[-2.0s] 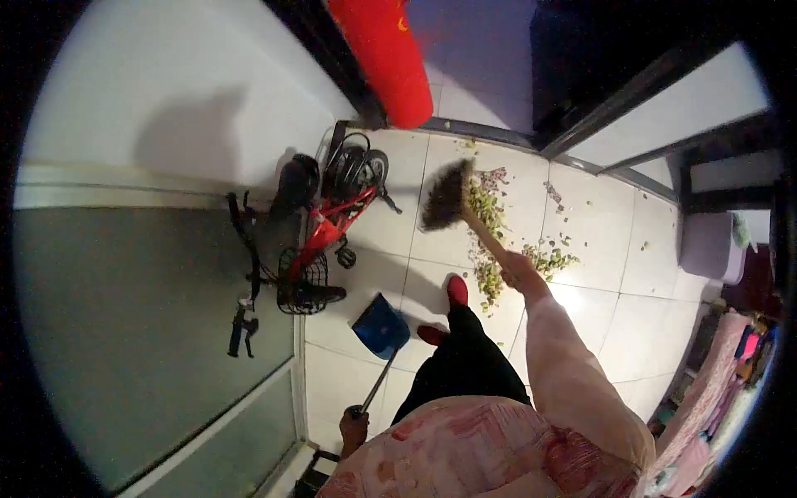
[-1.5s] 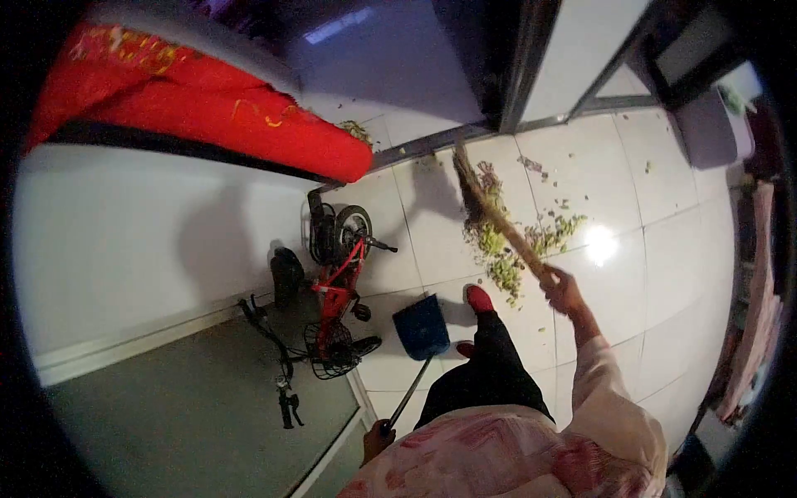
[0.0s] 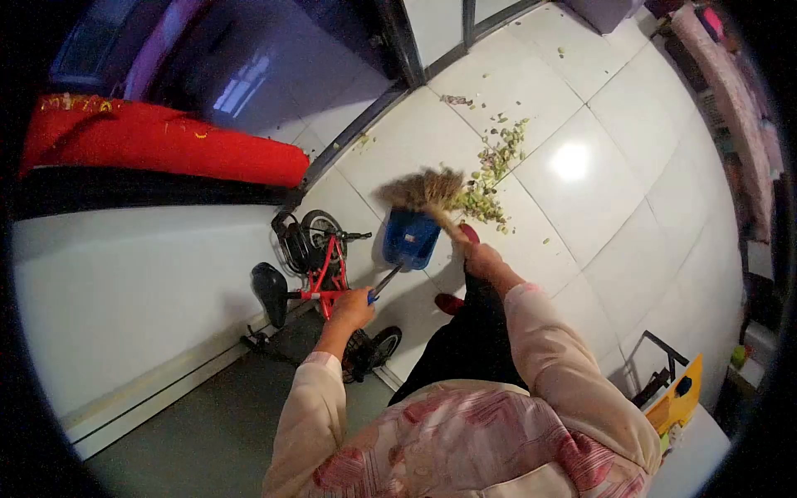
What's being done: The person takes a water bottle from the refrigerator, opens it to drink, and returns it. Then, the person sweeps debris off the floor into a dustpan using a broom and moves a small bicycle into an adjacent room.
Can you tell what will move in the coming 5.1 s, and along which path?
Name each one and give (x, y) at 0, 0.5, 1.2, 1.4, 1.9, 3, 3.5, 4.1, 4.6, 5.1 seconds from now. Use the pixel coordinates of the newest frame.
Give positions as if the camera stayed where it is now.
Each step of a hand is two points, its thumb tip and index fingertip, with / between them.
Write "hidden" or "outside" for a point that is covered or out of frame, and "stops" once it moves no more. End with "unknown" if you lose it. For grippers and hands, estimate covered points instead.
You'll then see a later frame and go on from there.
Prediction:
straw broom: (436, 209) (443, 223) (559, 287) (582, 251) (471, 143) (424, 97) (456, 109) (456, 128) (480, 148) (564, 191)
blue long-handled dustpan: (410, 238) (404, 246) (377, 256) (309, 153) (198, 94) (210, 70) (231, 92) (294, 189) (315, 174) (354, 128)
left hand: (373, 307)/(371, 292) (372, 318)/(366, 306) (335, 328)/(324, 320) (270, 251)/(264, 250) (185, 171)/(187, 176) (191, 147)/(192, 152) (219, 203)/(217, 200) (274, 277)/(267, 265) (294, 305)/(288, 289) (308, 266)/(305, 242)
right hand: (469, 253)/(469, 248) (510, 287)/(505, 267) (558, 330)/(563, 322) (587, 305)/(590, 302) (496, 232)/(510, 230) (446, 160)/(472, 165) (503, 187)/(513, 177) (515, 211)/(520, 195) (529, 226)/(527, 214) (581, 267)/(582, 257)

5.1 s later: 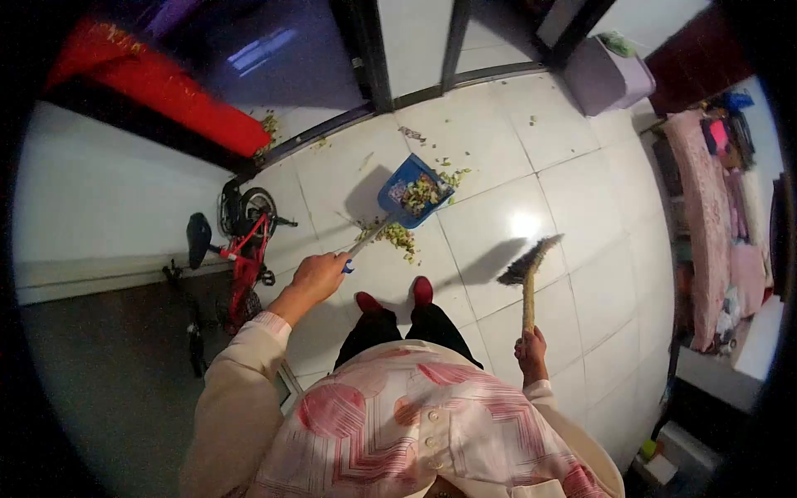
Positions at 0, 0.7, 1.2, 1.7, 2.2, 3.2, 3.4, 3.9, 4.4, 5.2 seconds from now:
straw broom: (528, 278) (411, 255) (375, 258) (338, 249) (379, 207) (387, 168) (346, 166) (370, 138) (380, 137) (495, 139)
blue long-handled dustpan: (415, 192) (377, 174) (337, 165) (344, 162) (345, 145) (336, 135) (312, 126) (294, 111) (321, 140) (454, 131)
left hand: (342, 280)/(345, 260) (324, 328)/(318, 306) (273, 312)/(265, 292) (271, 308)/(264, 291) (268, 286)/(262, 266) (254, 256)/(247, 238) (233, 253)/(228, 237) (196, 217)/(194, 206) (217, 225)/(220, 209) (394, 74)/(387, 75)
right hand: (525, 331)/(526, 325) (471, 316)/(464, 301) (416, 292)/(415, 289) (381, 292)/(379, 280) (404, 257)/(408, 248) (416, 226)/(418, 216) (377, 202)/(375, 193) (400, 176)/(405, 172) (406, 183)/(406, 179) (495, 131)/(489, 136)

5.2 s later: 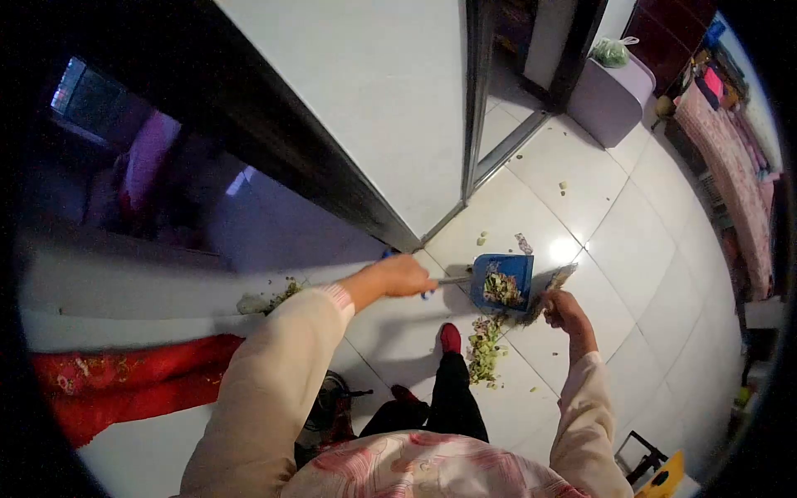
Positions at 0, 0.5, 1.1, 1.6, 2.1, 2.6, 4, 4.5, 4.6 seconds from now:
straw broom: (548, 291) (526, 269) (498, 231) (522, 247) stops
blue long-handled dustpan: (501, 284) (451, 260) (460, 269) (472, 281) stops
small red bicycle: (346, 442) (346, 442) (346, 442) (346, 442) (376, 438) (384, 426) (490, 431) (490, 403) (492, 398)
left hand: (427, 290)/(418, 287) (426, 227)/(423, 228) (443, 229)/(452, 212) (365, 455)/(356, 445) outside (365, 497)/outside outside (453, 461)/(449, 452) (450, 457)/(446, 450)
right hand: (548, 291)/(543, 298) (533, 228)/(528, 245) (493, 240)/(493, 252) (503, 355)/(505, 356) (369, 383)/(371, 374) (319, 424)/(317, 401) (515, 410)/(515, 405) (589, 409)/(583, 397) (589, 418)/(585, 403)

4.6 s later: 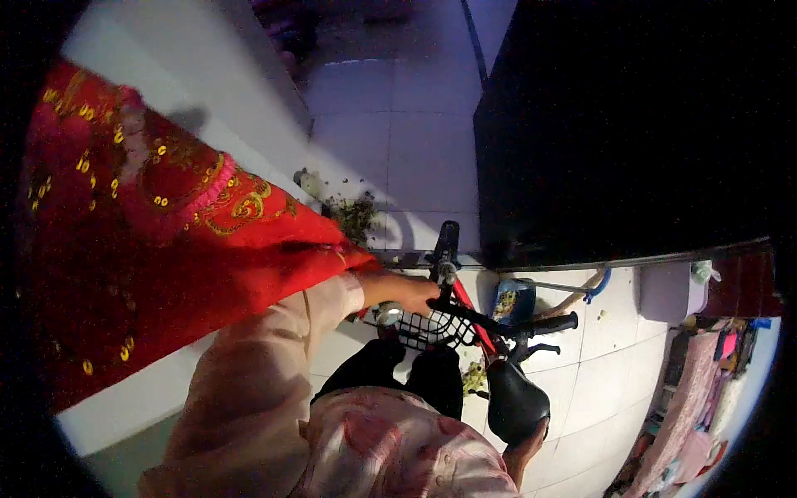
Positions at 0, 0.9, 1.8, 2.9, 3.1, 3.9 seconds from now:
small red bicycle: (473, 321) (443, 349) (399, 280) (420, 179) (404, 181) (273, 267)
left hand: (424, 315)/(424, 305) (397, 331)/(399, 324) (336, 282)/(339, 275) (374, 209)/(376, 201) (368, 234)/(366, 230) (250, 346)/(250, 336)
right hand: (547, 418)/(540, 407) (525, 417)/(518, 405) (510, 370)/(502, 358) (533, 227)/(525, 233) (528, 195)/(519, 203) (375, 205)/(380, 212)

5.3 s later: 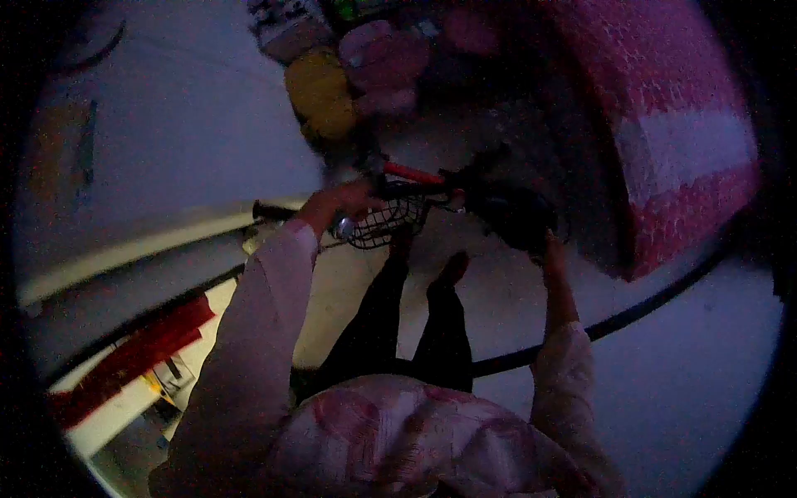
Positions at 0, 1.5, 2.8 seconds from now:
left hand: (381, 206)/(376, 198) (328, 346)/(333, 344) (259, 364)/(254, 366)
right hand: (550, 231)/(542, 231) (332, 230)/(336, 226) (251, 238)/(254, 235)

